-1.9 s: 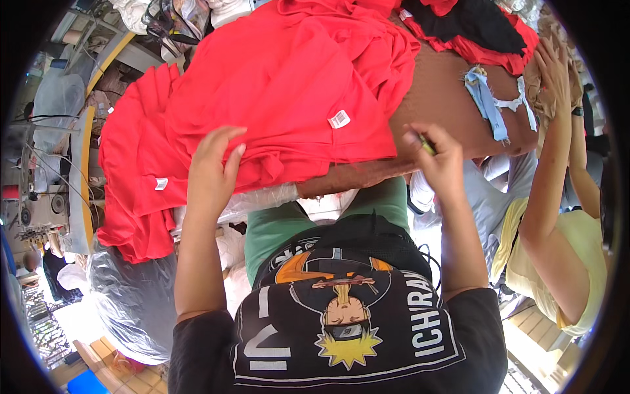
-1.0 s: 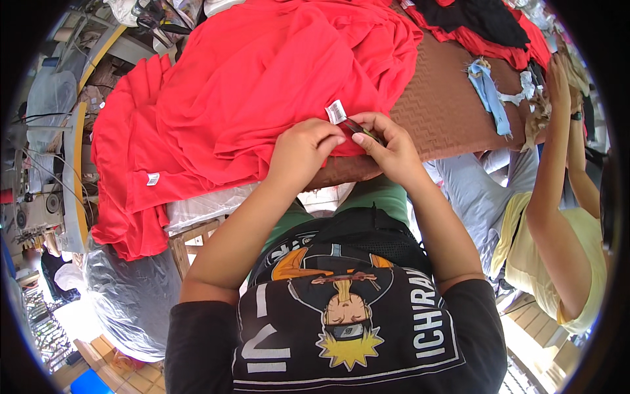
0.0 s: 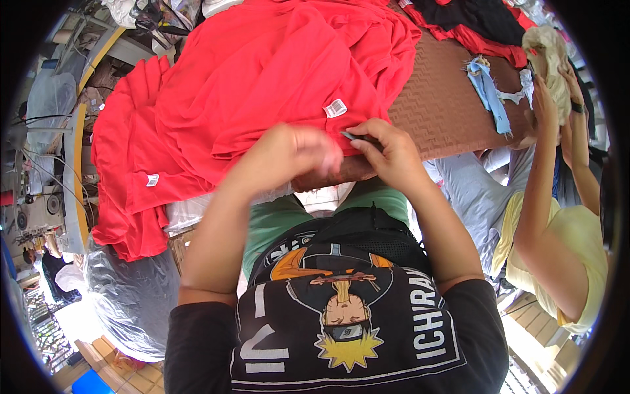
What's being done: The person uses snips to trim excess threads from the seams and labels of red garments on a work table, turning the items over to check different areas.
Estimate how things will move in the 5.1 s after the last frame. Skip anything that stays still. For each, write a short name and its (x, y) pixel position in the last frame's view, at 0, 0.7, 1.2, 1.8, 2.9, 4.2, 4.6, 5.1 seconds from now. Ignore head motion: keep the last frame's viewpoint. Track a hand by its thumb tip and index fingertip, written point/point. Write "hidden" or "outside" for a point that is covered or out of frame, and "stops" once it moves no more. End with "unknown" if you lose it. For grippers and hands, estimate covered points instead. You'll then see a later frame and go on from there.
red shirt with white label: (285, 84) (297, 78) (304, 60) (283, 80) (297, 77) stops
thread snips: (358, 138) (371, 150) (358, 149) (348, 150) (420, 113) (373, 128) (353, 130) (379, 116)
left hand: (330, 163)/(331, 164) (326, 152)/(329, 145) (315, 149)/(317, 146) (314, 167)/(316, 160) (269, 115)/(262, 111) (328, 103)/(329, 102) (327, 101)/(330, 99) (314, 180)/(323, 167)
right hand: (355, 147)/(354, 131) (371, 155)/(368, 144) (364, 156)/(364, 141) (351, 157)/(348, 142) (394, 116)/(397, 121) (361, 130)/(364, 120) (348, 137)/(350, 124) (365, 116)/(368, 106)

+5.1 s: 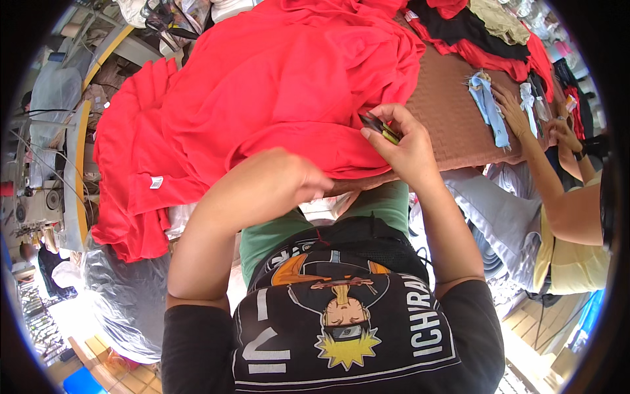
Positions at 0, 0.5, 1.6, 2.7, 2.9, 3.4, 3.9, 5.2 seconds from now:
red shirt with white label: (295, 89) (294, 87) (294, 87) (295, 87) (291, 85) (272, 65) (258, 96) (283, 84)
thread snips: (380, 128) (372, 145) (375, 145) (356, 150) (383, 163) (531, 89) (472, 98) (372, 123)
left hand: (316, 191)/(325, 178) (322, 144)/(324, 136) (330, 147)/(335, 125) (334, 150)/(339, 129) (339, 163)/(349, 132) (137, 151)/(127, 122) (119, 146)/(110, 126) (247, 198)/(249, 192)
right hand: (367, 128)/(370, 118) (350, 141)/(348, 135) (354, 154)/(363, 129) (358, 160)/(358, 139) (354, 163)/(352, 132) (506, 67)/(510, 60) (462, 87)/(465, 83) (360, 129)/(358, 114)

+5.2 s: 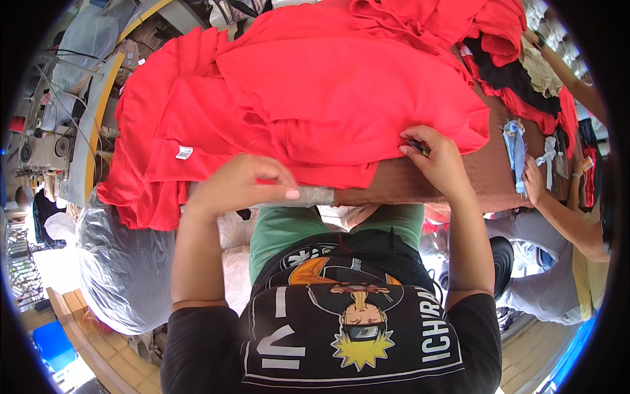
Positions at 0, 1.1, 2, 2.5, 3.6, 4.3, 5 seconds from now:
red shirt with white label: (345, 87) (336, 89) (334, 90) (331, 91) (336, 92) (354, 83) (347, 84)
thread snips: (417, 146) (363, 145) (347, 149) (333, 157) (355, 126) (524, 133) (425, 133)
left hand: (287, 191)/(289, 185) (314, 163)/(310, 156) (313, 171)/(308, 161) (303, 160)/(310, 158) (253, 215)/(255, 207) (256, 103)/(267, 104) (284, 137)/(295, 117)
right hand: (405, 149)/(407, 134) (352, 157)/(355, 131) (349, 156)/(343, 144) (340, 165)/(333, 150) (353, 132)/(349, 113) (519, 134)/(517, 121) (398, 130)/(389, 116)

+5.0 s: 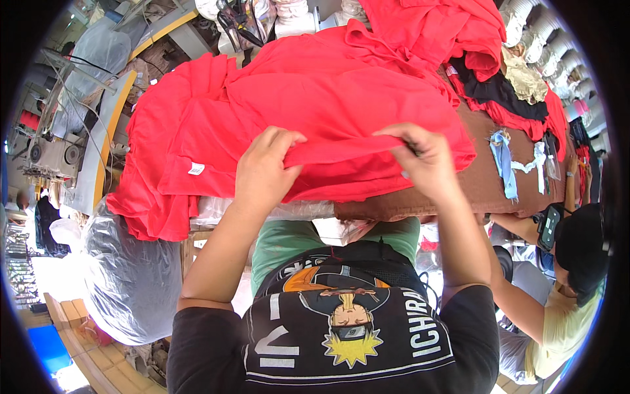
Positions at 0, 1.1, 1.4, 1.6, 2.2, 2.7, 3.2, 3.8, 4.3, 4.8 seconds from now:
red shirt with white label: (345, 108) (350, 108) (350, 108) (347, 106) (349, 108) (348, 109) (352, 111) (346, 119) (318, 124) (322, 109)
thread snips: (412, 148) (363, 157) (376, 142) (371, 145) (351, 155) (354, 158) (356, 156) (430, 128) (476, 109) (427, 82)
left hand: (291, 155)/(301, 137) (324, 153)/(328, 161) (306, 138)/(297, 125) (339, 163)/(332, 147) (318, 149)/(324, 149) (315, 147)/(323, 148) (310, 203)/(307, 205) (308, 160)/(300, 151) (151, 135)/(145, 128) (281, 169)/(284, 161)
right hand: (389, 147)/(381, 135) (337, 159)/(341, 151) (348, 143)/(346, 145) (342, 150)/(343, 149) (361, 166)/(355, 146) (358, 166)/(351, 152) (362, 163)/(357, 149) (424, 138)/(430, 116) (467, 112)/(476, 98) (409, 81)/(415, 79)

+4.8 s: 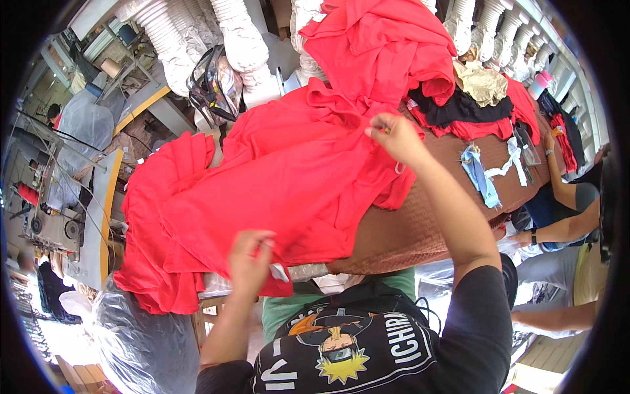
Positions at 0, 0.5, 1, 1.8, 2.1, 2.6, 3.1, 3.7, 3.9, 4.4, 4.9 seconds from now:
red shirt with white label: (295, 177) (297, 187) (309, 188) (264, 200) (278, 197) (297, 200) (300, 199) stops
thread snips: (385, 128) (382, 184) (383, 185) (391, 167) (385, 193) (372, 242) (365, 245) (365, 246) (365, 247) (364, 247) (362, 240)
left hand: (269, 242)/(270, 235) (278, 237)/(280, 226) (351, 227)/(351, 212) (357, 235)/(357, 231) (351, 247)/(350, 241) (344, 263)/(349, 255) (346, 262)/(352, 255) (347, 264)/(354, 256) (348, 265)/(355, 257) (349, 268)/(354, 259) (320, 233)/(327, 235)
right hand: (367, 132)/(374, 127) (363, 193)/(368, 194) (362, 191)/(367, 191) (373, 172)/(374, 170) (377, 197)/(381, 175) (376, 250)/(370, 238) (373, 251)/(366, 239) (373, 252)/(366, 240) (373, 254)/(368, 243) (371, 252)/(365, 243) (366, 248)/(359, 236)

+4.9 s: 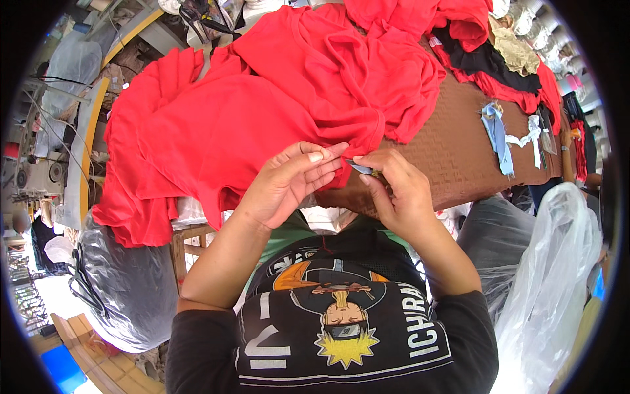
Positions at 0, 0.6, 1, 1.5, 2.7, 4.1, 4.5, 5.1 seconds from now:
red shirt with white label: (293, 103) (290, 109) (290, 109) (290, 109) (290, 109) (290, 109) (316, 87) (295, 85)
thread snips: (364, 168) (401, 141) (403, 149) (395, 147) (438, 180) (451, 131) (426, 133) (363, 142)
left hand: (313, 152)/(322, 156) (315, 351)/(359, 329) outside outside outside (376, 217)/(407, 204) (315, 103)/(328, 95) (310, 139)/(310, 120)
right hand: (368, 180)/(361, 162) (402, 153)/(403, 130) (398, 160)/(401, 135) (390, 156)/(390, 130) (432, 188)/(441, 166) (446, 143)/(453, 133) (450, 131)/(450, 128) (341, 156)/(332, 121)

